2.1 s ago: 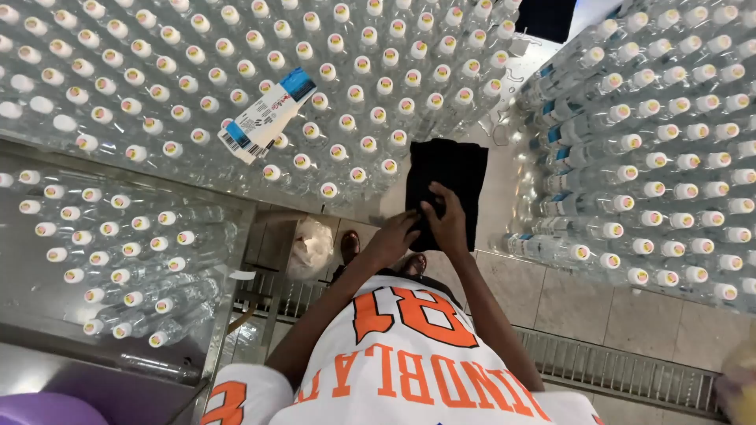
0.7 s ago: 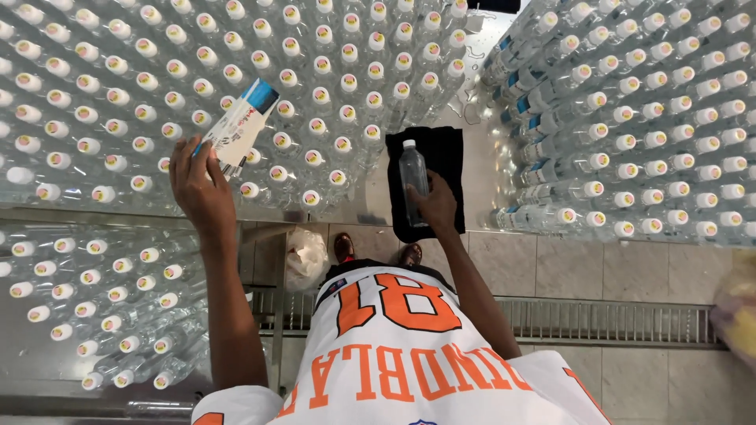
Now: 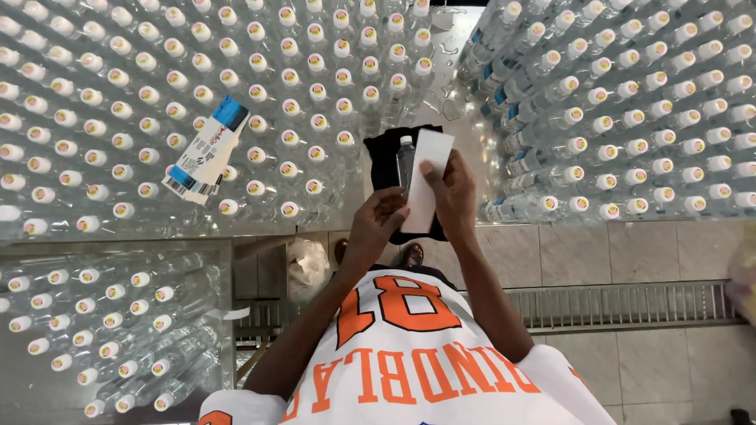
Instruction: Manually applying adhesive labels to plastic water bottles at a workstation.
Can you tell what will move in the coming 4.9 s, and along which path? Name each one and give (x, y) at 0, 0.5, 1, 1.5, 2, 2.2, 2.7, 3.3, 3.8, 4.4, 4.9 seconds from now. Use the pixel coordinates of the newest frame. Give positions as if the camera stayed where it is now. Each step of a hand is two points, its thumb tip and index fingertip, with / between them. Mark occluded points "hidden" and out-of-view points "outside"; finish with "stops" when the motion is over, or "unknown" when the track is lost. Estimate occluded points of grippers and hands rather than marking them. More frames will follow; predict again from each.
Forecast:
blue and white adhesive label: (426, 181) (435, 186) (437, 209) (418, 192) (442, 194) (438, 203) (422, 208) (487, 187) (441, 195) (387, 209) (426, 207)
white label backing strip: hidden hidden hidden hidden hidden hidden (382, 203) (131, 245) (100, 278) (217, 266) (231, 245)
left hand: (410, 207)/(404, 188) (421, 181)/(426, 173) (427, 200)/(427, 195) (393, 171)/(397, 163) (417, 205)/(416, 189) (439, 213)/(435, 184) (356, 187)/(373, 183) (71, 293)/(81, 263) (30, 328)/(23, 312) (165, 288)/(178, 270) (159, 253)/(162, 241)
right hand: (425, 165)/(431, 157) (425, 191)/(437, 169) (439, 192)/(436, 189) (466, 212)/(465, 207) (477, 190)/(467, 189) (446, 203)/(446, 201) (449, 206)/(442, 204) (508, 192)/(506, 205) (463, 195)/(463, 210) (408, 202)/(406, 209) (456, 201)/(450, 203)

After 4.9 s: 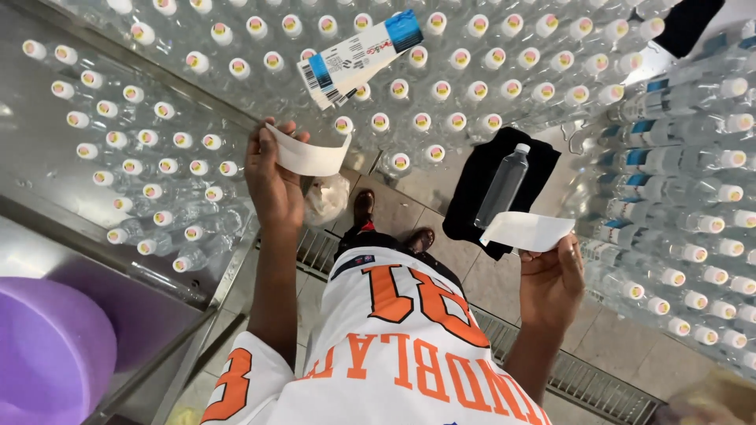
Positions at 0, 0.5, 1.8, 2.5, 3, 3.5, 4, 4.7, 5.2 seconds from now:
clear plastic water bottle: (502, 188) (502, 188) (502, 188) (502, 188) (502, 188) (502, 188) (502, 188) (524, 192) (514, 206)
blue and white adhesive label: (528, 230) (547, 238) (531, 200) (501, 212) (501, 214) (498, 214) (495, 213) (532, 233) (526, 249)
white label backing strip: (310, 155) outside (428, 52) stops
left hand: (262, 134)/(267, 123) (339, 2)/outside (514, 194)/(509, 170) (482, 201)/(473, 201) (478, 203)/(470, 207) (477, 204)/(470, 208) (476, 204)/(471, 207) (513, 201)/(493, 174) (549, 204)/(525, 181)
right hand: (569, 245)/(560, 242) (584, 258)/(578, 253) (547, 253)/(563, 243) (525, 221)/(521, 224) (528, 224)/(519, 224) (525, 224)/(517, 226) (506, 218)/(509, 225) (521, 249)/(549, 237) (515, 242)/(562, 232)

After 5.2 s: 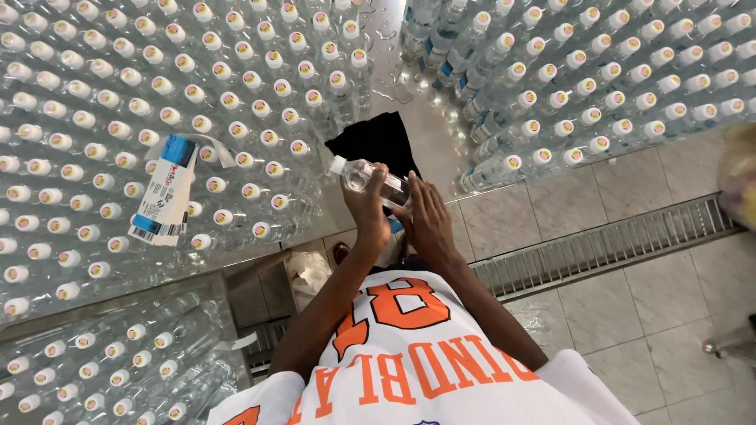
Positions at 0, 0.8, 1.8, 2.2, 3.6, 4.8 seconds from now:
clear plastic water bottle: (376, 183) (440, 162) (455, 132) (470, 150) hidden hidden
clear plastic water bottle: hidden hidden hidden hidden (331, 162) (372, 167)
blue and white adhesive label: (402, 207) (391, 170) (437, 156) hidden hidden hidden
blue and white adhesive label: hidden (160, 186) (160, 186) (160, 186) (195, 183) (376, 185)
left hand: (384, 164)/(359, 162) (416, 197)/(391, 159) (402, 210)/(378, 180) (366, 238)/(353, 220) (216, 231)/(200, 222) (353, 177)/(354, 171)
right hand: (389, 209)/(410, 174) (429, 165)/(466, 137) (450, 142)/(478, 85) (468, 144)/(481, 114) (331, 172)/(352, 143) (368, 190)/(375, 166)

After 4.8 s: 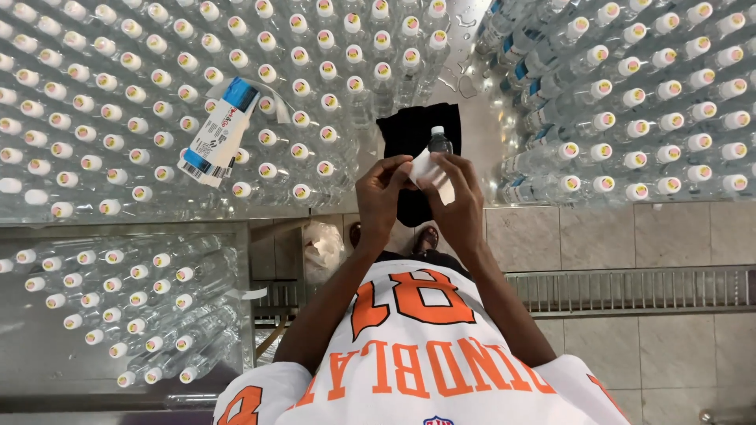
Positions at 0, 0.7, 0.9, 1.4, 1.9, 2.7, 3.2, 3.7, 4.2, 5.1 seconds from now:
blue and white adhesive label: (430, 175) (432, 177) (441, 182) (419, 178) (440, 177) (435, 181) (445, 145) (501, 166) (447, 158) (433, 184)
white label backing strip: hidden hidden hidden hidden hidden hidden (338, 110) (169, 18) (209, 28) (209, 28)
left hand: (409, 162)/(410, 156) (428, 176)/(427, 170) (433, 177)/(433, 171) (383, 149)/(387, 136) (438, 164)/(434, 139) (428, 167)/(442, 158) (285, 87)/(306, 75) (260, 44)/(205, 14) (438, 172)/(437, 161) (427, 185)/(425, 185)
right hand: (420, 179)/(434, 155) (432, 181)/(436, 170) (443, 176)/(446, 170) (450, 199)/(448, 202) (467, 172)/(476, 163) (437, 177)/(451, 168) (495, 172)/(502, 162) (518, 185)/(528, 176) (474, 159)/(475, 143) (445, 199)/(447, 193)

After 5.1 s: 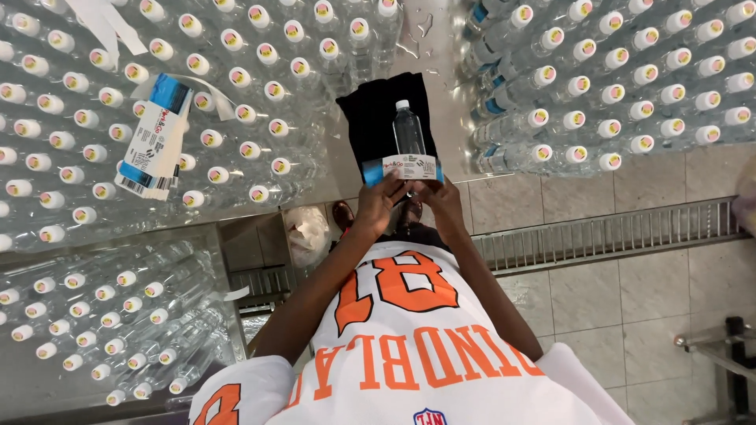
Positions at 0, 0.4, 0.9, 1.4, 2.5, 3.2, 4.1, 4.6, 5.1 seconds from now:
clear plastic water bottle: (410, 142) (410, 142) (410, 142) (410, 142) (411, 145) (382, 173) (421, 175) (474, 165) (468, 168)
blue and white adhesive label: (403, 169) (419, 172) (415, 176) (416, 177) (418, 173) (413, 183) (417, 163) (421, 149) (428, 181)
left hand: (397, 171)/(395, 170) (403, 176)/(399, 182) (400, 181)/(395, 185) (402, 182)/(397, 184) (409, 178)/(403, 182) (379, 151)/(371, 147) (453, 195)/(432, 142) (439, 187)/(438, 155) (427, 210)/(410, 162)
right hand: (416, 184)/(419, 175) (434, 176)/(436, 181) (430, 178)/(431, 181) (433, 177)/(433, 180) (409, 186)/(447, 174) (425, 198)/(457, 172) (406, 207)/(435, 148) (463, 158)/(497, 143) (454, 179)/(496, 136)

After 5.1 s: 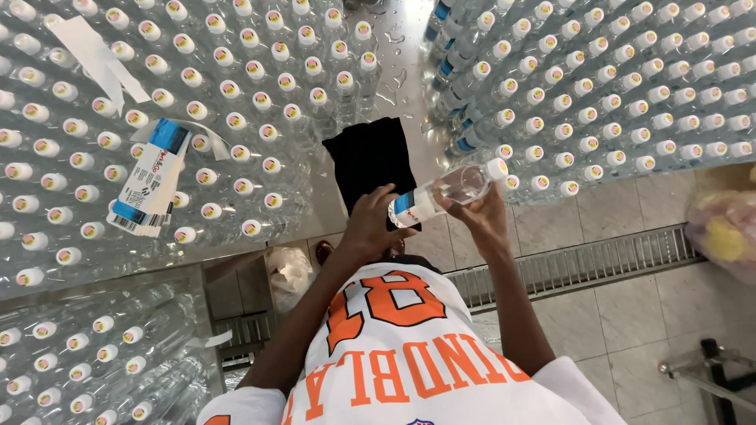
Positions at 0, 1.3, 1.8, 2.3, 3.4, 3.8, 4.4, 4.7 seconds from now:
clear plastic water bottle: hidden hidden (376, 92) (406, 165) (376, 186) (371, 180) stops
blue and white adhesive label: (150, 174) (150, 174) (150, 174) (161, 165) (346, 183) (381, 197) (388, 196) (403, 198)
right hand: (437, 203)/(471, 165) (434, 83)/(434, 45) (361, 108)/(381, 79) (396, 169)/(422, 154) (384, 180)/(393, 173) (385, 188)/(388, 172) (385, 198)/(386, 180) (418, 185)/(415, 185)

